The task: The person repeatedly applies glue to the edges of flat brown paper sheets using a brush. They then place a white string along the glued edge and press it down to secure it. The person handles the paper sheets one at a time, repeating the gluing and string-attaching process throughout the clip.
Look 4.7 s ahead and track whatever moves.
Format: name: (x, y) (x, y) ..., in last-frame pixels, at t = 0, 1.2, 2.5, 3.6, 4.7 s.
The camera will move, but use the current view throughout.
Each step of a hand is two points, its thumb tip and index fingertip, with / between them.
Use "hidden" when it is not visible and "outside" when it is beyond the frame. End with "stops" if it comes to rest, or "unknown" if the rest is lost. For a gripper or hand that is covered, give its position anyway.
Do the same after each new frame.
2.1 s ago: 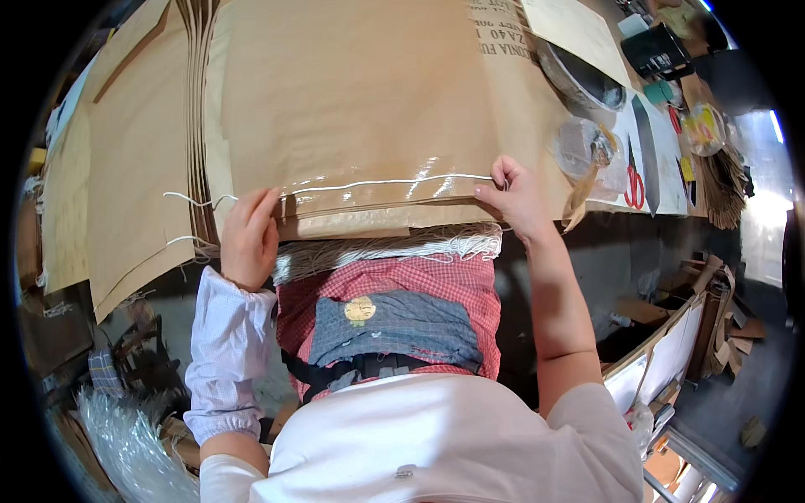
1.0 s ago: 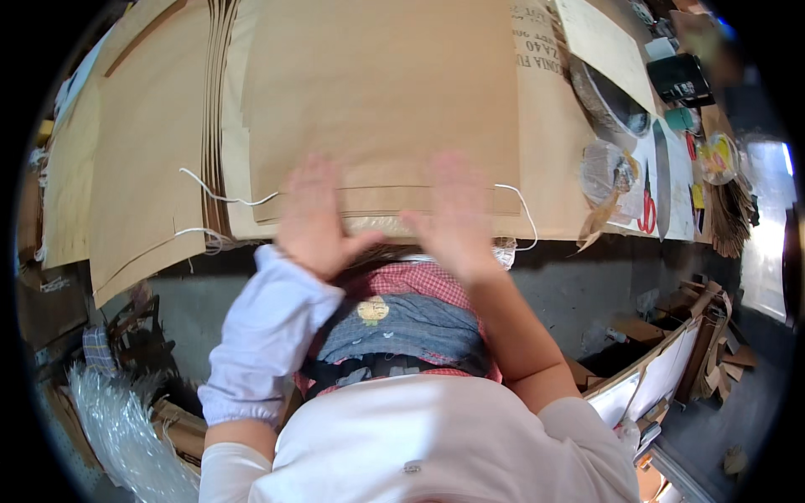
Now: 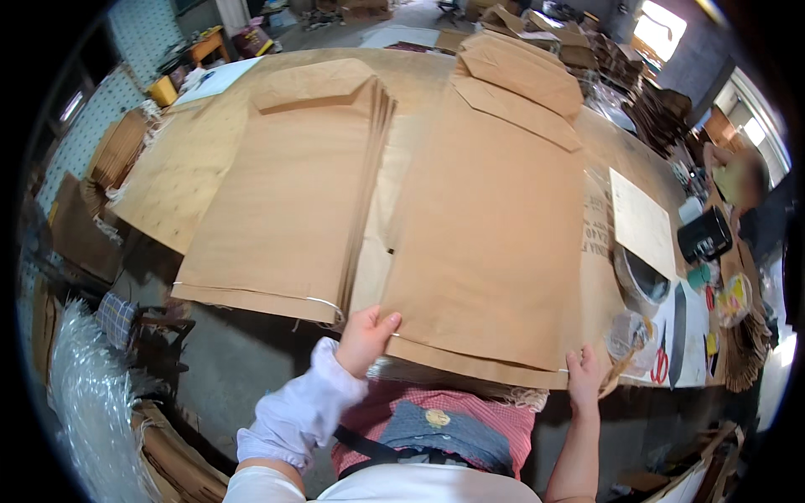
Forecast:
brown paper bag: (493, 226) (296, 191) stops
wooden glue brush: (625, 358) (631, 359) (556, 343) (638, 351) (635, 343)
white string: (400, 336) (330, 301) stops
white string: hidden hidden hidden (441, 382) (484, 329)
left hand: (398, 316)/(403, 315) (397, 390)/(398, 387) (407, 359)/(408, 347) (397, 374)/(393, 376) (402, 308)/(403, 300)
right hand: (570, 355)/(573, 340) (639, 366)/(636, 338) (553, 331)/(558, 341) (647, 350)/(647, 332) (557, 354)/(570, 354)

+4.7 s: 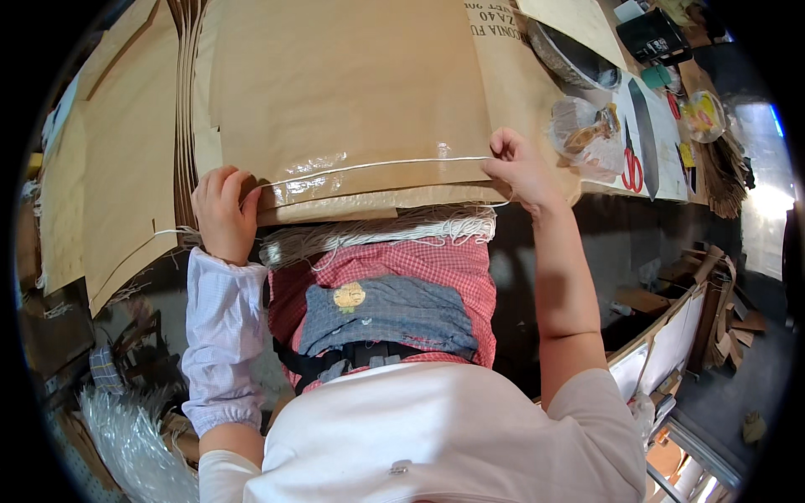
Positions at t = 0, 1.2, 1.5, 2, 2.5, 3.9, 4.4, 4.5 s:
brown paper bag: (352, 82) (346, 78) (348, 69) (340, 57) (118, 151) (129, 144) stops
wooden glue brush: (589, 135) (589, 135) (589, 135) (589, 135) (589, 135) (631, 65) (617, 50) (585, 61)
white string: (371, 163) (484, 159) (479, 157) (475, 171) (190, 201) (163, 230) stops
left hand: (254, 187)/(248, 179) (344, 218)/(303, 155) (293, 207)/(243, 165) (248, 215)/(249, 218) (87, 286)/(93, 291) (314, 262)/(308, 250) (292, 277)/(294, 283) (282, 273)/(283, 273)
right hand: (481, 164)/(499, 161) (363, 202)/(382, 144) (468, 159)/(495, 138) (498, 167)/(497, 156) (191, 197)/(188, 184) (621, 53)/(622, 76) (629, 29)/(639, 51) (610, 58)/(609, 67)

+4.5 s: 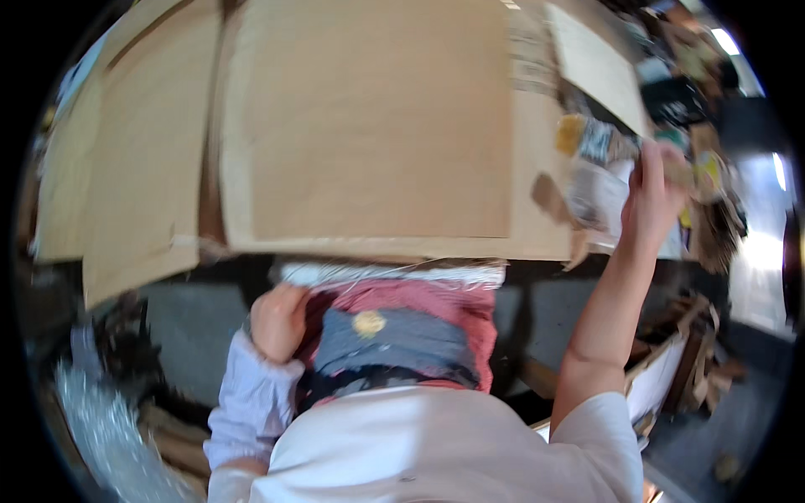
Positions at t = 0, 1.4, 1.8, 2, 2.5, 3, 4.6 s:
wooden glue brush: (623, 151) (488, 204) (605, 219) (601, 225) stops
white string: (365, 274) (374, 271) (386, 280) (403, 315) (419, 226) (385, 200) (502, 212)
left hand: (301, 297)/(302, 297) (285, 266)/(284, 263) (302, 308)/(296, 307) (311, 356)/(310, 351) (231, 220)/(234, 218) (241, 205)/(235, 207) (353, 254)/(312, 186)
right hand: (638, 140)/(636, 148) (484, 182)/(498, 190) (598, 223)/(598, 206) (495, 267)/(490, 246) (562, 241)/(560, 232) (496, 209)/(502, 206) (404, 237)/(441, 184)

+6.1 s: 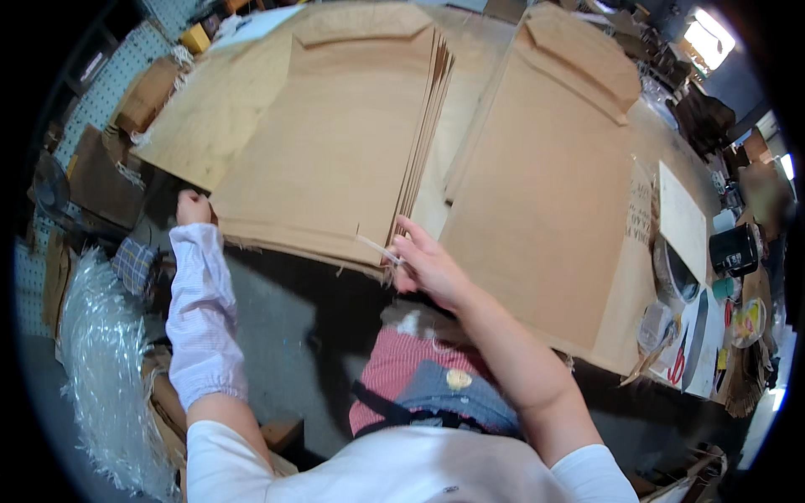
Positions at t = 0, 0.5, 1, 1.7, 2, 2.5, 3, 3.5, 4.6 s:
wooden glue brush: (650, 356) (659, 350) (644, 353) (559, 310) (557, 306) (578, 313) (630, 326) (661, 351) (661, 351)
white string: hidden hidden hidden hidden (465, 349) (497, 346) (502, 356) (508, 368) (529, 299)
left hand: (204, 192)/(198, 194) (429, 347)/(430, 342) (432, 355)/(436, 350) (435, 347)/(440, 342) (417, 341)/(415, 340) (445, 317)/(452, 306) (445, 311)/(442, 309) (443, 356)/(438, 359) (437, 261)/(444, 254)
right hand: (399, 252)/(388, 239) (665, 359)/(668, 335) (644, 348)/(648, 348) (560, 301)/(559, 301) (552, 295)/(549, 295) (574, 301)/(578, 313) (649, 311)/(640, 317) (594, 365)/(598, 348) (589, 331)/(601, 327)

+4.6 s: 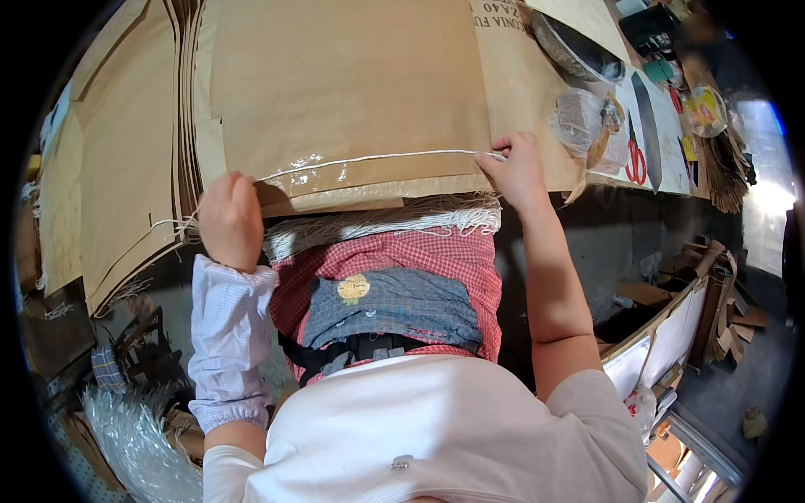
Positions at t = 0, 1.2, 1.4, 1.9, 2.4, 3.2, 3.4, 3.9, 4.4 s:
brown paper bag: (352, 82) (344, 79) (341, 83) (340, 67) (346, 45) (345, 38) (347, 47) (108, 155) (122, 144)
white string: (371, 157) (205, 199) (221, 198) (479, 157) (485, 145) (527, 166) (489, 207) (197, 214) (157, 230)
left hand: (242, 188)/(242, 177) (262, 176)/(252, 177) (328, 192)/(311, 155) (284, 196)/(240, 160) (282, 188)/(250, 158) (256, 187)/(219, 168) (252, 212)/(253, 215) (80, 292)/(87, 295) (101, 285)/(93, 282)
right hand: (486, 154)/(500, 142) (458, 144)/(465, 135) (400, 166)/(404, 130) (473, 148)/(498, 131) (481, 142)/(496, 128) (525, 156)/(525, 125) (506, 165)/(505, 146) (191, 184)/(180, 168) (528, 164)/(517, 142)

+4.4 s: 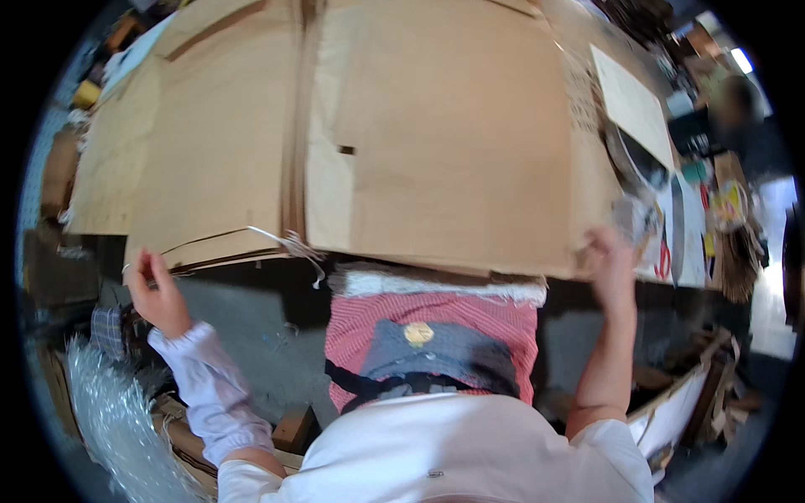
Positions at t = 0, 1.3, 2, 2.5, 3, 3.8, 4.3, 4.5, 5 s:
wooden glue brush: (644, 239) (673, 155) (452, 241) (552, 244) (665, 219) (648, 258) stops
white string: hidden (432, 298) (432, 282) (446, 284) (451, 285) (488, 247) (460, 230) (465, 233) (468, 232)
left hand: (155, 253)/(146, 247) (371, 314)/(369, 316) (381, 287)/(377, 281) (371, 288)/(370, 286) (369, 282)/(364, 288) (325, 230)/(324, 229) (312, 218)/(305, 216) (340, 224)/(345, 201) (357, 225)/(364, 209)
right hand: (585, 257)/(582, 238) (675, 142)/(677, 156) (446, 245)/(447, 233) (546, 238)/(550, 242) (662, 228)/(659, 225) (592, 267)/(589, 261) (552, 246)/(560, 235) stops

